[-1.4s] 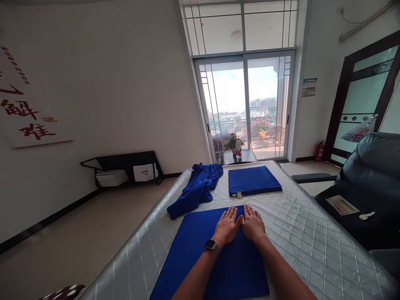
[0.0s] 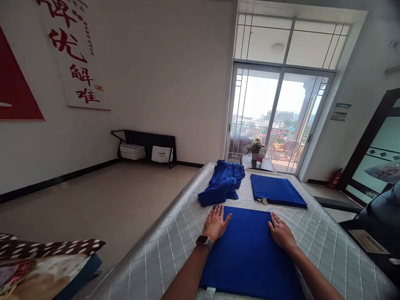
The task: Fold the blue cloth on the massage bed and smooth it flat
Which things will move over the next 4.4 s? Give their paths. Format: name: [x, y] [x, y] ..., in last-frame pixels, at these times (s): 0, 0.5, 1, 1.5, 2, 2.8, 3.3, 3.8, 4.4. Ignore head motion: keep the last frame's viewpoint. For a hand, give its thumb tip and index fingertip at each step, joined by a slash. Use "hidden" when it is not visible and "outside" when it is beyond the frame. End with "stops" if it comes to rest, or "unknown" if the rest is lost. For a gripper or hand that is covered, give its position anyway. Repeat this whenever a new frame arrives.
left hand: [231, 215]/[223, 206] [229, 216]/[222, 207] [227, 217]/[220, 208] [285, 233]/[280, 222] [238, 225]/[233, 214] [227, 218]/[219, 209] [227, 218]/[219, 209] [227, 219]/[220, 209] [258, 217]/[249, 208]
right hand: [270, 224]/[271, 214] [270, 231]/[273, 221] [273, 231]/[275, 221] [276, 236]/[273, 222] [274, 232]/[275, 221] [271, 232]/[273, 221] [269, 222]/[270, 214] [271, 223]/[272, 214] [273, 224]/[273, 214]

